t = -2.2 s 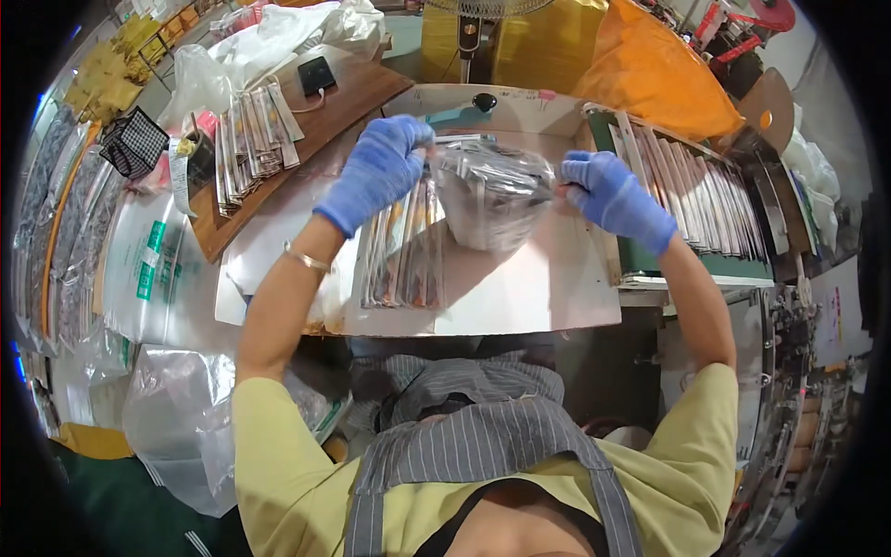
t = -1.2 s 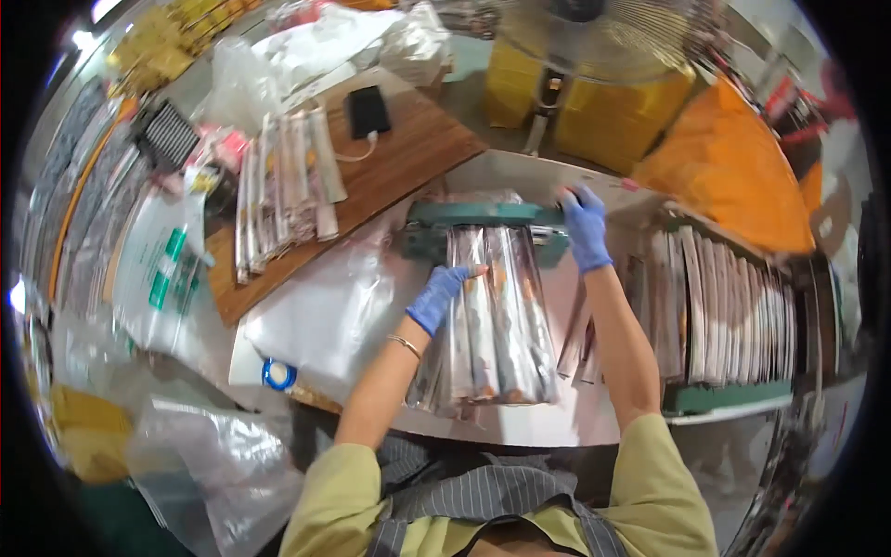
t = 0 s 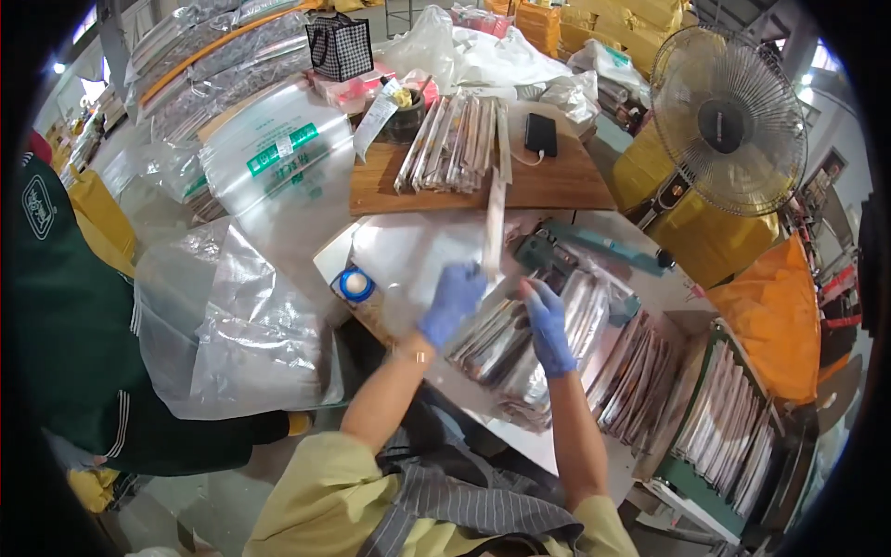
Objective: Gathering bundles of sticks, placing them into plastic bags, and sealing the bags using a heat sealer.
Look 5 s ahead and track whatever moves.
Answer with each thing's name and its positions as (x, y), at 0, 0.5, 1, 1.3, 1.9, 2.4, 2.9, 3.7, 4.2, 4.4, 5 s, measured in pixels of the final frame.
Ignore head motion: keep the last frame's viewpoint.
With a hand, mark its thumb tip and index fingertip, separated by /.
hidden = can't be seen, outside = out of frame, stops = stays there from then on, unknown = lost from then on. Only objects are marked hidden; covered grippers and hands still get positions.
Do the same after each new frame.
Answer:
clear bag filled with wrapped sticks: (564, 348) (564, 348) (564, 348) (564, 348) (564, 348) (564, 348) (564, 348) (564, 348) (592, 359) (557, 343) (556, 329)
single wrapped stick packet: (494, 223) (374, 274) (394, 308) (415, 315) (403, 282) (439, 269) (450, 255) (485, 182) hidden hidden hidden
bundle of wrapped sticks: (629, 379) (629, 379) (629, 379) (629, 379) (629, 379) (629, 379) (629, 379) (629, 379) (629, 379) (629, 379) (648, 385)
single wrapped stick packet: hidden hidden hidden hidden hidden hidden hidden hidden (744, 339) (744, 339) (731, 289)
left hand: (494, 267)/(489, 281) (385, 264)/(386, 272) (410, 315)/(402, 320) (427, 321)/(418, 323) (417, 265)/(421, 268) (402, 208)/(410, 211) (444, 269)/(452, 267) (481, 157)/(473, 164) (581, 387)/(580, 376) (598, 346)/(585, 332) (623, 377)/(613, 356)
right hand: (530, 290)/(523, 289) (409, 298)/(397, 290) (455, 212)/(415, 169) (479, 230)/(438, 189) (466, 362)/(439, 354) (436, 314)/(435, 316) (452, 287)/(449, 289) (551, 334)/(550, 331) (704, 393)/(719, 392) (718, 371)/(727, 381) (711, 311)/(714, 304)

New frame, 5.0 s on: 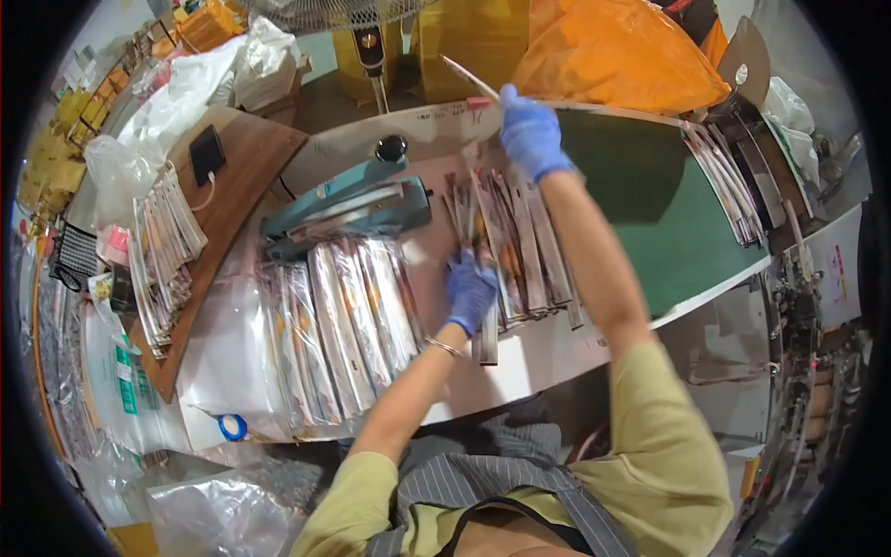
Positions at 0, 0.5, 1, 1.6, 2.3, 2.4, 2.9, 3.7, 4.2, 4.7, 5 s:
bundle of wrapped sticks: (515, 251) (515, 266) (517, 274) (433, 457) (373, 460) (370, 467) (364, 471) (376, 477) (400, 477) (501, 450) (513, 404)
small clear plastic bag: hidden hidden hidden (219, 386) (234, 364) (231, 372) (232, 363) (247, 402) (292, 388) (505, 457) (515, 395)
left hand: (493, 254)/(466, 241) (539, 232)/(525, 226) (485, 349)/(470, 240) (426, 380)/(460, 353) (257, 369)/(228, 341) (243, 367)/(226, 350) (247, 360)/(246, 363) (290, 401)/(281, 391) (352, 415)/(340, 396) (439, 408)/(455, 383) (374, 229)/(377, 220)
right hand: (515, 113)/(512, 103) (534, 212)/(518, 221) (509, 332)/(539, 243) (434, 360)/(407, 347) (355, 366)/(356, 366) (345, 373)/(347, 371) (337, 379)/(337, 378) (350, 374)/(350, 380) (364, 402)/(351, 312) (535, 409)/(524, 391) (622, 282)/(617, 283)

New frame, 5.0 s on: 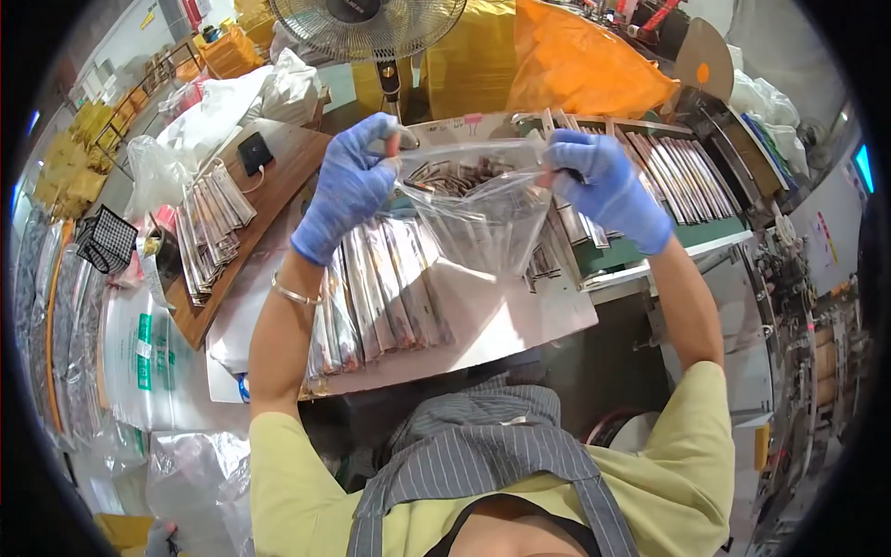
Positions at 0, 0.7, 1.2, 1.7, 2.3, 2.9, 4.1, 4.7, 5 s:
clear bag filled with wrapped sticks: (394, 285) (394, 285) hidden hidden (422, 348) (180, 461) (198, 452) (183, 502) (242, 523)
bundle of wrapped sticks: (476, 216) (473, 249) (385, 279) (395, 283) (422, 297) (136, 467) (169, 454) (185, 514) (234, 513)
small clear plastic bag: (476, 209) (455, 222) (376, 262) (393, 268) (390, 309) (130, 447) (164, 450) (176, 516) (219, 520)
bundle of wrapped sticks: (554, 253) (554, 253) (554, 253) (554, 253) (554, 253) (554, 253) (554, 253) (518, 236) (502, 228)
large clear plastic sack: (198, 490) (198, 490) (198, 490) (198, 490) (198, 490) (260, 478) (258, 500) (263, 498) (245, 508)
left hand: (399, 169)/(402, 162) (480, 241)/(466, 217) (362, 245)/(361, 247) (372, 270)/(357, 258) (421, 342)/(384, 298) (258, 447)/(253, 449) (271, 426)/(248, 407) (280, 410)/(279, 409) (309, 422)/(300, 409)
right hand: (558, 194)/(553, 193) (445, 132)/(449, 129) (417, 156)/(414, 155) (404, 207)/(430, 193) (479, 320)/(473, 310) (105, 395)/(110, 397) (152, 399)/(153, 406) (211, 481)/(164, 459) (256, 488)/(234, 488)

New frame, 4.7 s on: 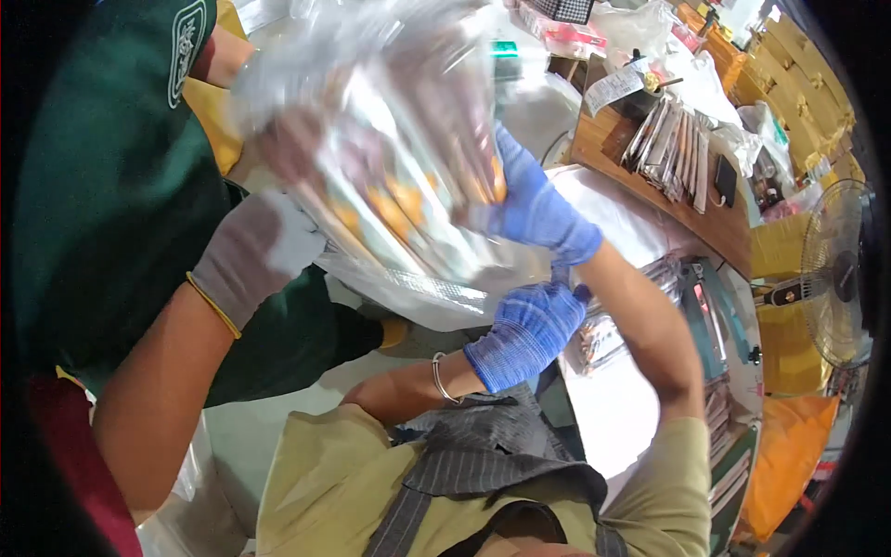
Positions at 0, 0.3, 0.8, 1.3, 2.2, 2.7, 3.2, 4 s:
clear bag filled with wrapped sticks: (418, 167) (380, 250) hidden hidden hidden hidden hidden hidden
bundle of wrapped sticks: (369, 153) (377, 220) hidden hidden hidden hidden hidden hidden
small clear plastic bag: (369, 142) (377, 217) hidden hidden hidden hidden hidden hidden
bundle of wrapped sticks: (702, 444) (700, 444) (698, 443) (670, 411) (680, 404) (613, 446) (576, 422) (563, 410)
small clear plastic bag: hidden hidden hidden hidden (609, 226) (609, 226) (598, 232) (645, 272)
large clear plastic sack: (425, 272) (390, 236) (500, 265) stops
left hand: (578, 308)/(569, 299) (552, 331)/(568, 321) (624, 359)/(647, 317) (680, 404)/(679, 386) (681, 427)/(723, 390) (686, 415)/(680, 413) (587, 217)/(583, 211) (621, 326)/(614, 322)
right hand: (459, 212)/(468, 124) (438, 261)/(418, 220) (744, 435)/(756, 435) (706, 424)/(700, 440) (691, 444)/(736, 425) (701, 405)/(704, 375) (649, 370)/(637, 365) (636, 340)/(626, 340)

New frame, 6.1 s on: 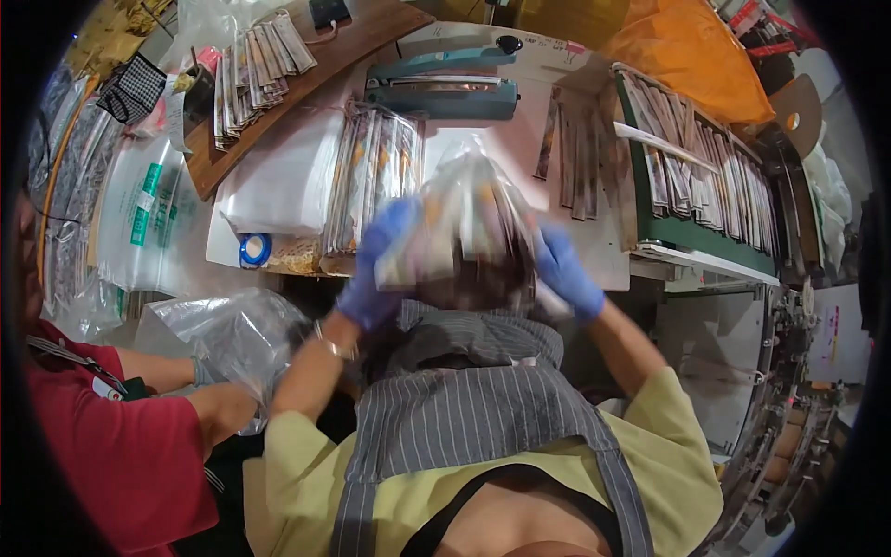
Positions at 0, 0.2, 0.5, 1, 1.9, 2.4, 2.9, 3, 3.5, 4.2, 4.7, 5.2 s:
clear bag filled with wrapped sticks: (376, 181) (376, 181) (376, 181) (376, 181) (376, 181) (382, 178) (444, 275) (384, 262) (136, 322) hidden hidden hidden
bundle of wrapped sticks: (471, 237) (468, 114) (489, 141) (502, 140) (453, 180) (299, 214) (429, 266) (373, 255) (104, 318) (217, 367) hidden hidden
small clear plastic bag: (468, 223) (468, 118) (491, 130) (496, 127) (453, 175) (293, 198) (428, 257) (372, 246) (101, 309) (218, 364) hidden hidden
large clear plastic sack: (230, 341) (230, 341) (230, 341) (230, 341) (230, 341) (230, 341) (230, 341) (230, 341) (230, 382) (208, 355) stops
single wrapped stick packet: (663, 148) (663, 148) (663, 148) (663, 148) (663, 148) (663, 148) (663, 148) (663, 148) (663, 148) (663, 148) (523, 177) (540, 187)
single wrapped stick packet: hidden hidden hidden hidden hidden hidden hidden hidden hidden (739, 182) (739, 182) (725, 168)
left hand: (427, 230)/(430, 207) (393, 70)/(382, 53) (419, 56)/(411, 53) (504, 169)/(502, 119) (442, 168)/(424, 146) (260, 229)/(271, 215) (429, 286)/(370, 249) (358, 267)/(323, 243) (271, 312)/(269, 306) (338, 303)/(329, 297) (521, 185)/(507, 155) (564, 106)/(558, 86)
right hand: (517, 233)/(509, 229) (569, 109)/(558, 107) (575, 87)/(577, 89) (519, 83)/(522, 67) (514, 77)/(511, 73) (392, 193)/(427, 156) (464, 289)/(464, 273) (448, 271)/(442, 245) (132, 292)/(126, 275) (219, 326)/(194, 298) (679, 128)/(688, 120) (709, 159)/(723, 162)

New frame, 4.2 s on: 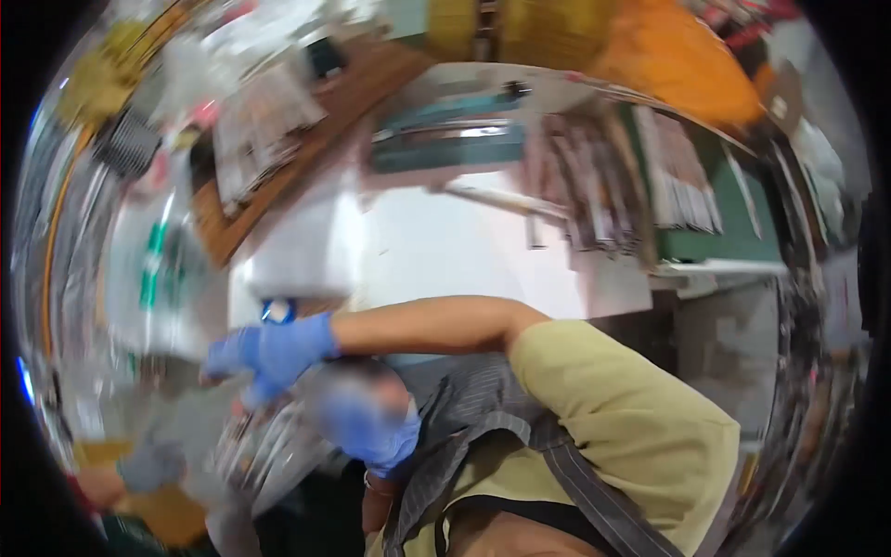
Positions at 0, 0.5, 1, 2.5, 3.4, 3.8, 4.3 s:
bundle of wrapped sticks: (592, 181) (592, 181) (597, 196) (556, 215) (557, 189) (528, 236) (498, 327)
single wrapped stick packet: (508, 201) (532, 219) (557, 221) hidden hidden hidden hidden
left hand: (392, 372)/(383, 367) (540, 221)/(523, 193) (571, 136)/(563, 116) (549, 181)/(538, 175) (498, 196)/(524, 181) (549, 247)/(538, 170) (445, 283)/(448, 286)
right hand: (261, 405)/(227, 375) (682, 144)/(689, 134) (711, 169)/(724, 169) (551, 188)/(543, 190) (558, 254)/(565, 145) (577, 202)/(572, 150) (486, 243)/(472, 253)

